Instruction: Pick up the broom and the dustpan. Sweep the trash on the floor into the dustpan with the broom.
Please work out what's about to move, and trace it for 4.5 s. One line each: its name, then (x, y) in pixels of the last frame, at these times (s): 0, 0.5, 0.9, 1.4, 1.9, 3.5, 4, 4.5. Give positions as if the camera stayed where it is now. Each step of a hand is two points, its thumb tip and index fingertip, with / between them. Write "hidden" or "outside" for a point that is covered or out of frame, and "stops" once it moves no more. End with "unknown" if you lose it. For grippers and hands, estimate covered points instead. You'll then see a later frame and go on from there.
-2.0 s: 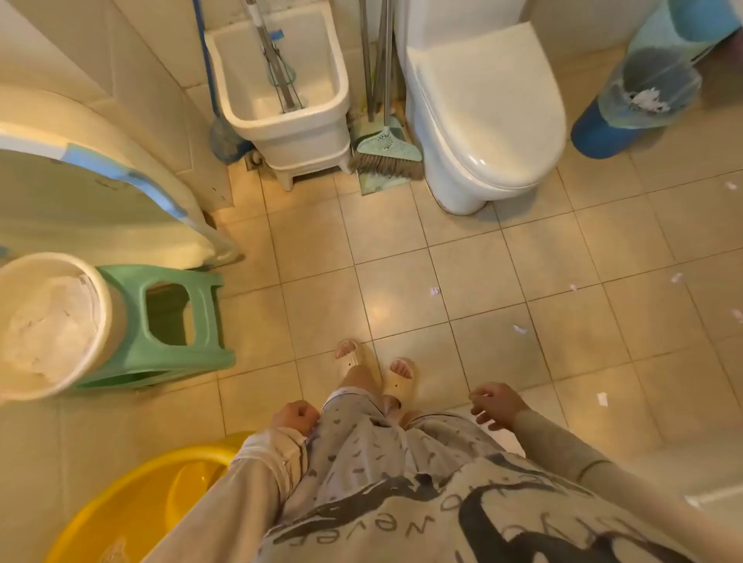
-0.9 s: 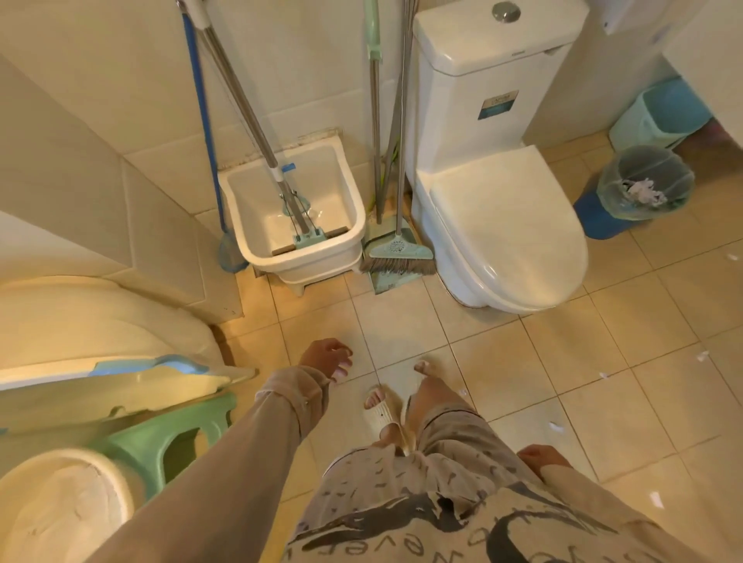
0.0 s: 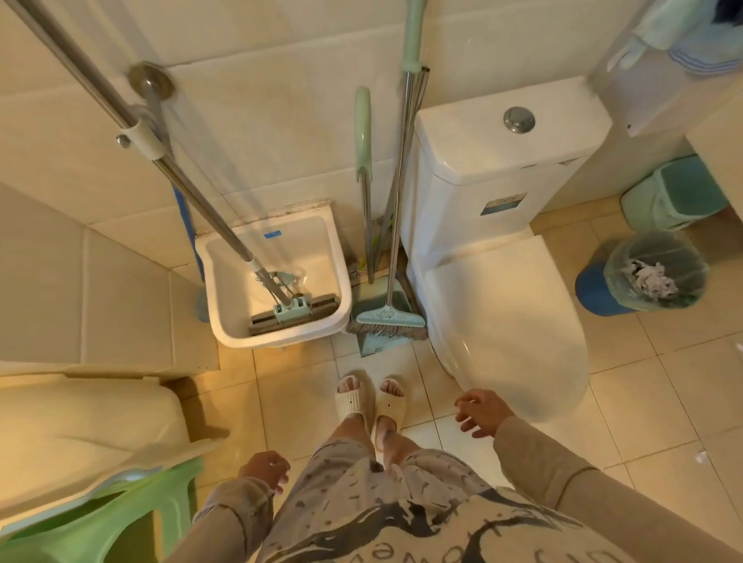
green broom with metal handle: (397, 209) (397, 209) (397, 209) (397, 209) (419, 236) (339, 477) outside outside
green long-handled dustpan: (378, 308) (378, 308) (378, 308) (370, 245) (381, 271) hidden (356, 528) outside
left hand: (277, 467)/(286, 475) (331, 257)/(335, 262) (344, 133)/(382, 96) (351, 138)/(359, 138) (373, 188)/(378, 188) unknown
right hand: (459, 404)/(453, 404) (436, 308)/(430, 312) (399, 153)/(402, 141) (410, 71)/(398, 98) (416, 202)/(428, 200) (336, 484)/(329, 490) outside outside

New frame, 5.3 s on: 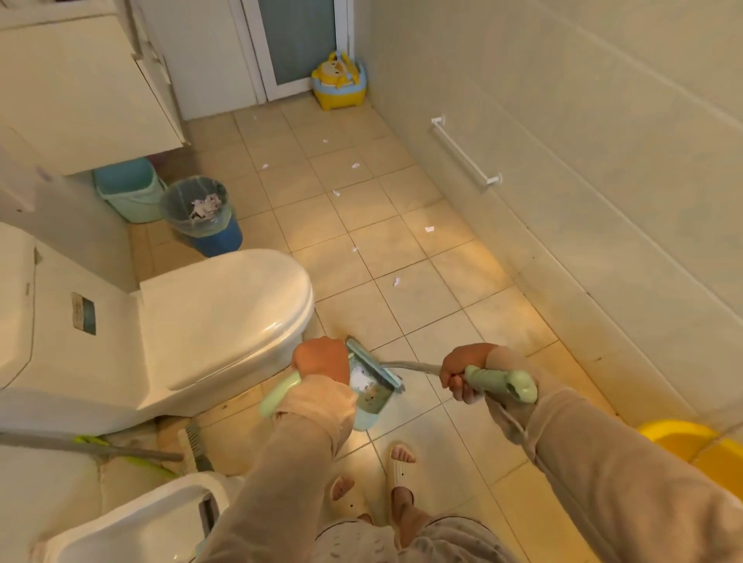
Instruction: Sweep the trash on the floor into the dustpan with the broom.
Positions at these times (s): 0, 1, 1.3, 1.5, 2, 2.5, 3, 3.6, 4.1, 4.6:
green broom with metal handle: (430, 369) (442, 359) (467, 298) (481, 261) (483, 251) (484, 277) (487, 271) (497, 211) (515, 161) (497, 165)
green long-handled dustpan: (369, 389) (362, 366) (383, 311) (404, 280) (420, 250) (415, 247) (410, 259) (434, 210) (458, 158) (455, 140)
left hand: (327, 355)/(327, 350) (317, 314)/(318, 305) (341, 270)/(338, 264) (359, 245)/(354, 244) (382, 228)/(378, 231) (380, 220)/(377, 224) (377, 216)/(372, 220) (388, 181)/(382, 181) (424, 142)/(415, 141) (435, 118)/(429, 122)
right hand: (451, 384)/(448, 381) (465, 385)/(467, 379) (485, 315)/(485, 312) (504, 273)/(505, 268) (495, 264)/(498, 255) (508, 288)/(508, 290) (515, 286)/(520, 274) (514, 223)/(518, 213) (530, 167)/(532, 161) (505, 172)/(506, 161)

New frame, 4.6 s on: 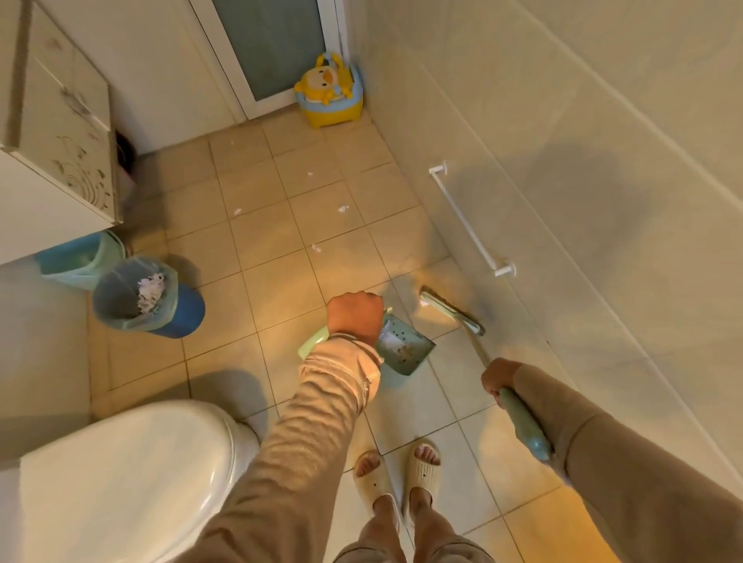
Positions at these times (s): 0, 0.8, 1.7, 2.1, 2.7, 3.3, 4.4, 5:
green broom with metal handle: (483, 354) (490, 408) (532, 339) (509, 335) (506, 313) (379, 287) (387, 306) (388, 297)
green long-handled dustpan: (403, 345) (387, 365) (414, 343) (411, 339) (391, 347) (293, 369) (287, 367) (268, 366)
white paper scrap: (424, 302) (393, 334) hidden hidden hidden hidden hidden hidden
left hand: (369, 308)/(363, 305) (351, 333)/(348, 330) (362, 336)/(351, 329) (353, 339)/(339, 334) (323, 382)/(301, 383) (247, 388)/(233, 391) (229, 401)/(216, 403) (210, 372)/(187, 381)
right hand: (490, 387)/(489, 383) (519, 459)/(523, 461) (612, 358)/(599, 357) (538, 355)/(543, 345) (565, 330)/(565, 321) (412, 296)/(410, 297) (428, 317)/(426, 319) (438, 312)/(434, 306)

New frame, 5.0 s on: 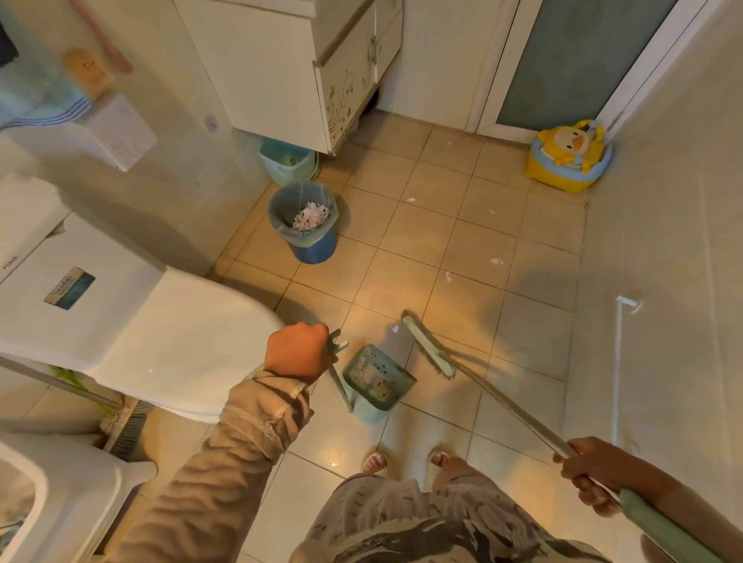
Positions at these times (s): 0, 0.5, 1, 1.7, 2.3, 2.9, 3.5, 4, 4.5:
green broom with metal handle: (522, 416) (562, 328) (599, 230) (580, 234) (554, 242) (577, 256) (645, 202) (653, 172) (657, 193)
green long-handled dustpan: (377, 381) (431, 299) (485, 221) (474, 208) (472, 205) (475, 201) (539, 174) (575, 164) (564, 161)
left hand: (336, 349)/(314, 339) (388, 270)/(370, 264) (450, 192)/(434, 188) (446, 185)/(436, 185) (444, 189)/(434, 187) (437, 190)/(421, 190) (508, 153)/(491, 156) (542, 144)/(522, 147) (539, 137)/(522, 141)
right hand: (564, 478)/(568, 472) (592, 381)/(601, 376) (623, 259)/(633, 246) (621, 256)/(626, 249) (569, 263)/(571, 258) (607, 301)/(606, 296) (674, 239)/(685, 229) (664, 196)/(676, 186) (700, 215)/(701, 206)

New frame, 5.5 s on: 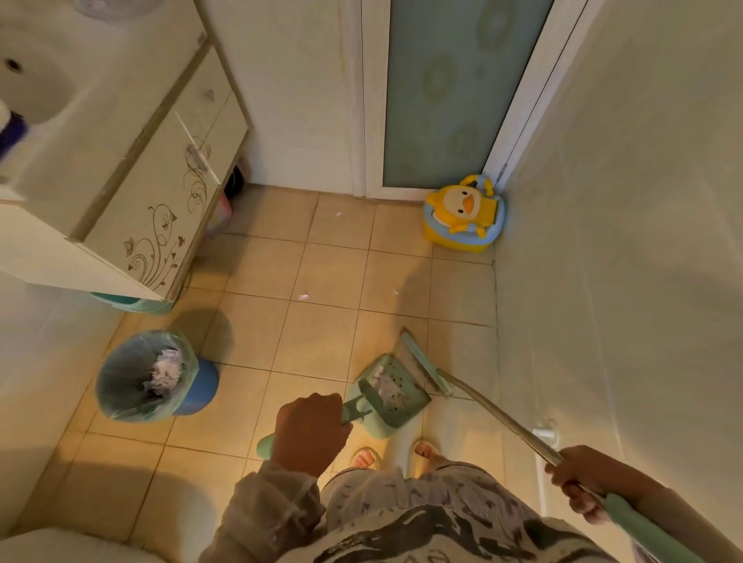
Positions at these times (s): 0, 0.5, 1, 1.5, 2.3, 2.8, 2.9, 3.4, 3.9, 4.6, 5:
green broom with metal handle: (511, 424) (503, 316) (496, 223) (502, 243) (494, 272) (479, 248) (466, 238) (388, 176) (344, 168) (401, 189) (403, 172)
green long-handled dustpan: (390, 392) (404, 326) (424, 268) (423, 263) (405, 276) (386, 271) (380, 268) (344, 232) (330, 222) (325, 231) (325, 211)
left hand: (354, 407)/(335, 399) (361, 329)/(341, 330) (381, 265)/(365, 276) (382, 263)/(369, 271) (379, 273)/(366, 280) (355, 295)/(339, 305) (349, 298)/(335, 310) (313, 261)/(308, 282) (303, 251)/(295, 268) (290, 253)/(282, 269) (291, 232)/(285, 247)
right hand: (556, 488)/(565, 481) (527, 350)/(534, 343) (514, 242)/(522, 234) (530, 254)/(536, 243) (528, 286)/(527, 278) (512, 266)/(511, 259) (500, 254)/(498, 248) (419, 176)/(417, 166) (365, 171)/(369, 166) (439, 179)/(435, 176) (443, 174)/(440, 169)

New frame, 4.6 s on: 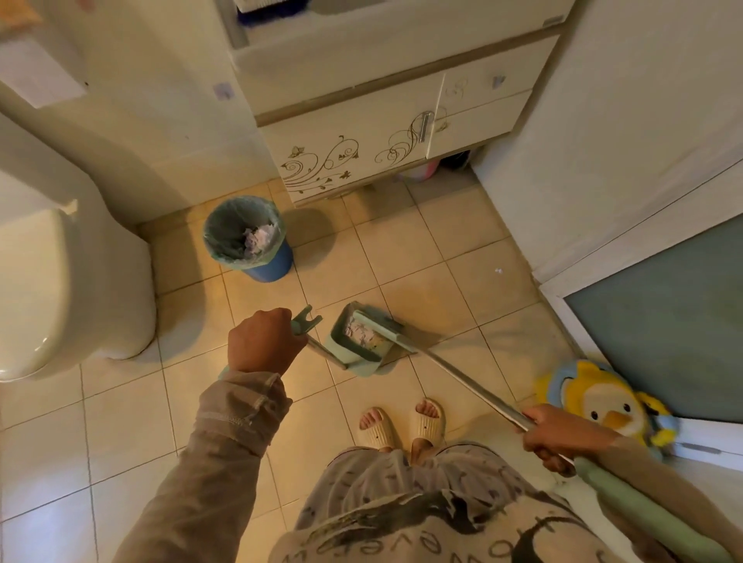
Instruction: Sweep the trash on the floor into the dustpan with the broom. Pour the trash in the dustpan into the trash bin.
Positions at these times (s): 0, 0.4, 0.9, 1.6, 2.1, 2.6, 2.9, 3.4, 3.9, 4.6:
green broom with metal handle: (482, 392) (512, 380) (619, 325) (619, 281) (608, 314) (603, 315) (596, 290) (544, 248) (480, 286) (450, 281)
green long-handled dustpan: (362, 338) (385, 322) (481, 287) (508, 254) (495, 256) (480, 263) (474, 260) (430, 313) (349, 383) (239, 322)
left hand: (305, 324)/(287, 325) (328, 308)/(312, 312) (426, 249)/(408, 251) (463, 218)/(449, 217) (463, 225)/(448, 223) (446, 252)/(428, 248) (414, 291)/(398, 291) (418, 397)/(405, 398) (339, 479)/(324, 483) (277, 461)/(263, 472)
right hand: (526, 445)/(525, 437) (542, 443)/(545, 438) (638, 373)/(662, 368) (633, 308)/(638, 327) (649, 353)/(662, 346) (635, 361)/(653, 358) (637, 326)/(657, 321) (585, 263)/(601, 253) (520, 296)/(528, 293) (484, 290)/(487, 289)

